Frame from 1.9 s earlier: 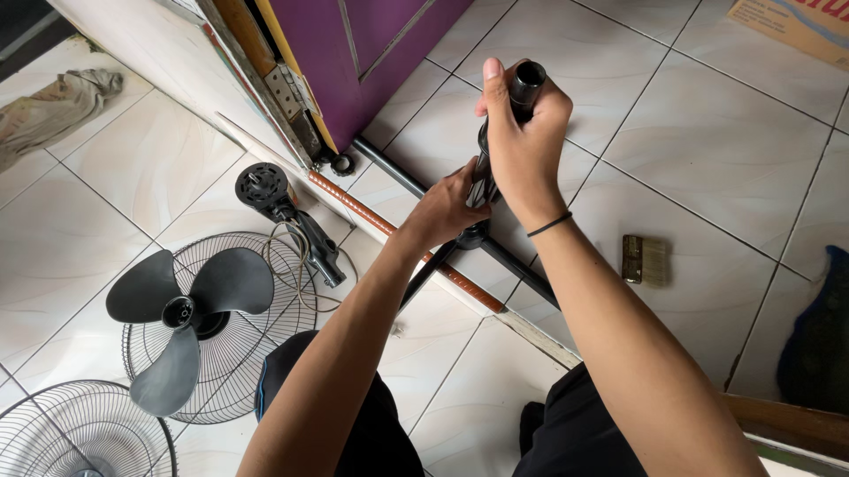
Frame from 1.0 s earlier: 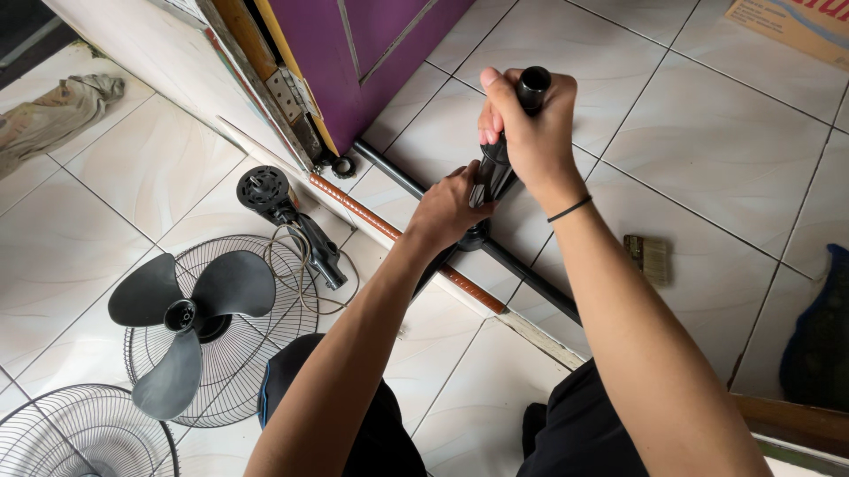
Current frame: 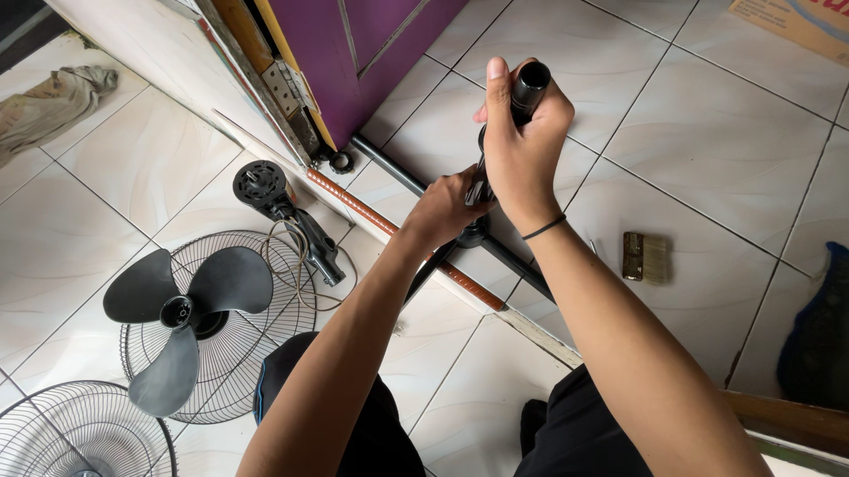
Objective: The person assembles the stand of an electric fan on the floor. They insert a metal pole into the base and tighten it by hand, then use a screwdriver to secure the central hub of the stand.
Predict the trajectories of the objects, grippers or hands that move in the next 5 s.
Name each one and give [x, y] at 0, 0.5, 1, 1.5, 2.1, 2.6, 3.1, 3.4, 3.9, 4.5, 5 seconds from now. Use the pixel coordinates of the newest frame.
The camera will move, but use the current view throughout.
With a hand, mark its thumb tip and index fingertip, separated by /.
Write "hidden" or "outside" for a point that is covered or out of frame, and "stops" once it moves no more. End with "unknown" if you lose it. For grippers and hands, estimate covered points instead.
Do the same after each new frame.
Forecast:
left hand: [497, 207]/[487, 177] [486, 214]/[481, 178] [489, 210]/[482, 171] [497, 209]/[489, 178] [487, 214]/[486, 180] [488, 214]/[482, 176] [497, 213]/[477, 166] [493, 214]/[477, 192] [494, 216]/[479, 189] [496, 215]/[479, 191] [491, 218]/[481, 197]
right hand: [495, 66]/[500, 109] [493, 69]/[490, 111] [489, 70]/[487, 105] [482, 73]/[483, 109] [479, 76]/[480, 112] [479, 71]/[485, 111] [484, 66]/[485, 111] [476, 81]/[494, 131] [482, 81]/[494, 132] [474, 76]/[494, 130] [473, 88]/[489, 136]

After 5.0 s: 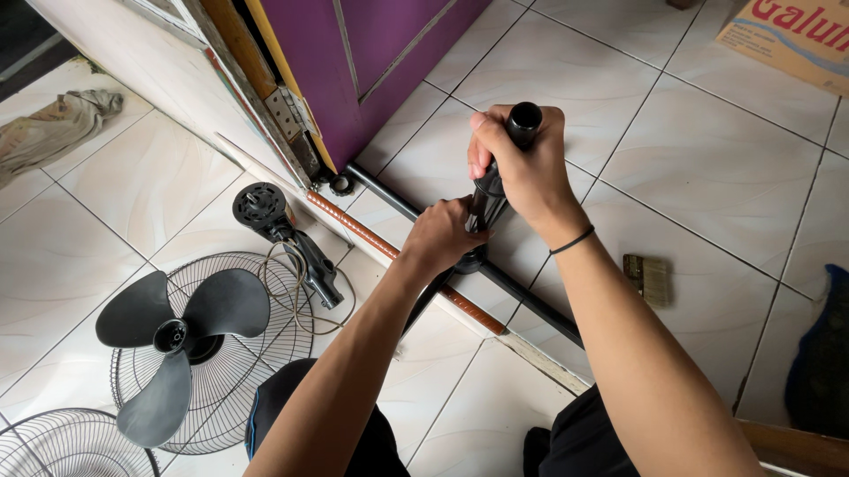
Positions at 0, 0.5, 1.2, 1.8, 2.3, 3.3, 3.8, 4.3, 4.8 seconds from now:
left hand: [490, 238]/[479, 217] [444, 294]/[431, 256] [437, 286]/[434, 286] [482, 252]/[469, 205] [495, 212]/[485, 181] [503, 205]/[480, 166] [505, 204]/[477, 173] [502, 209]/[474, 186] [499, 213]/[477, 172]
right hand: [471, 116]/[487, 162] [484, 104]/[483, 151] [494, 89]/[495, 126] [495, 89]/[498, 121] [490, 92]/[491, 132] [472, 89]/[488, 140] [464, 102]/[485, 150] [449, 109]/[478, 157] [451, 125]/[481, 165]

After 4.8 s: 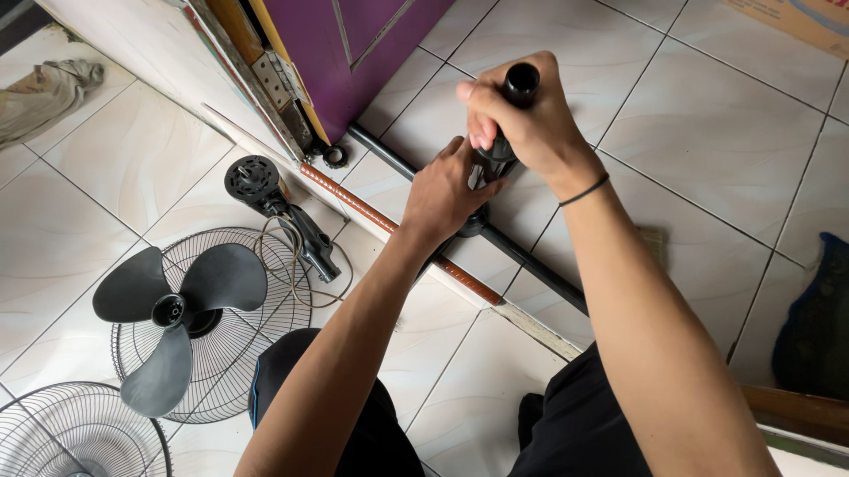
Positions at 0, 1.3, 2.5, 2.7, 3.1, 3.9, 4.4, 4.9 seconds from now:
left hand: [502, 186]/[480, 143] [495, 188]/[487, 160] [505, 184]/[484, 158] [495, 187]/[488, 147] [494, 188]/[486, 157] [500, 184]/[478, 163] [505, 182]/[484, 147] [504, 184]/[488, 139]
right hand: [454, 87]/[485, 133] [500, 47]/[497, 85] [476, 59]/[497, 112] [484, 58]/[499, 91] [486, 50]/[504, 107] [455, 76]/[485, 129] [476, 61]/[497, 114] [481, 56]/[498, 114]

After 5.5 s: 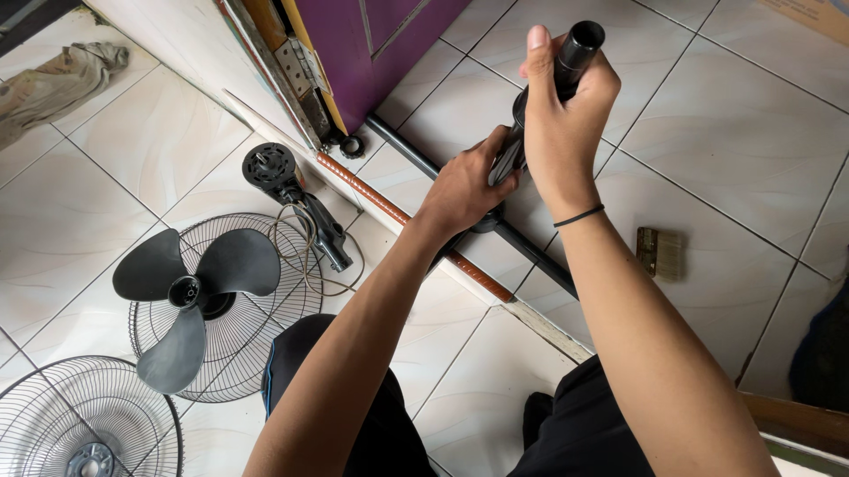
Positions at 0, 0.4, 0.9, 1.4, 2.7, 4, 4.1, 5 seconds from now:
right hand: [534, 35]/[531, 68] [511, 50]/[522, 83] [538, 35]/[533, 78] [538, 37]/[534, 79] [493, 55]/[516, 118] [514, 43]/[519, 81] [538, 33]/[532, 75] [533, 33]/[529, 73]

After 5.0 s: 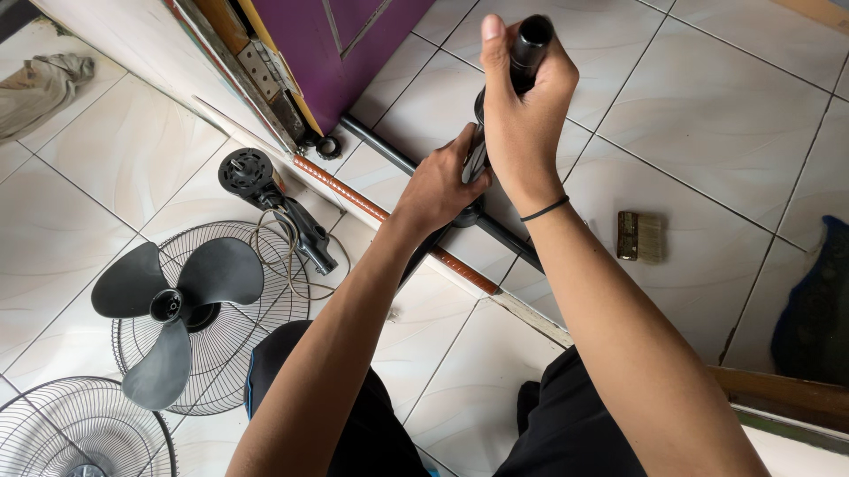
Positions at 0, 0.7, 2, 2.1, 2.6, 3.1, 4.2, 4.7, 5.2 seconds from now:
left hand: [491, 177]/[479, 136] [486, 175]/[476, 138] [488, 175]/[481, 143] [486, 175]/[476, 150] [493, 172]/[484, 138] [489, 173]/[486, 122] [486, 173]/[471, 133] [485, 180]/[481, 146] [487, 177]/[479, 154]
right hand: [489, 25]/[489, 65] [478, 34]/[483, 70] [473, 39]/[479, 70] [475, 37]/[481, 76] [478, 39]/[483, 72] [472, 38]/[478, 67] [468, 37]/[479, 72] [488, 26]/[492, 75] [488, 28]/[490, 85]

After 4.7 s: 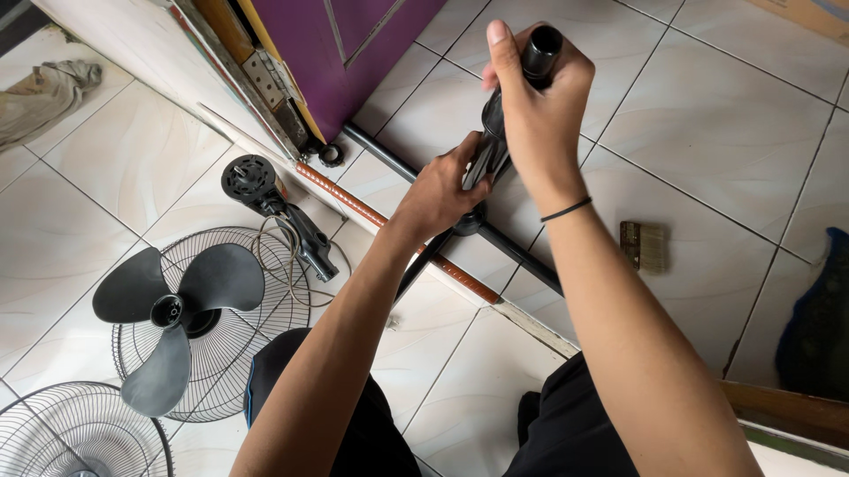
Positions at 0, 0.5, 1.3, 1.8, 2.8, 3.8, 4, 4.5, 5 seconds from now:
black fan stand pole with cross base: [491, 143] [491, 144] [487, 144] [486, 148] [473, 144] [480, 147] [475, 142] stops
left hand: [489, 184]/[485, 150] [492, 182]/[484, 159] [496, 179]/[484, 145] [501, 180]/[471, 163] [492, 174]/[470, 141] [493, 185]/[485, 147] [494, 179]/[471, 137] [489, 177]/[469, 154] [489, 179]/[469, 148]
right hand: [496, 33]/[499, 81] [496, 35]/[496, 91] [481, 42]/[490, 91] [461, 64]/[477, 115] [469, 50]/[482, 76] [483, 42]/[485, 81] [471, 51]/[487, 84] [464, 59]/[473, 84] [463, 60]/[470, 81]

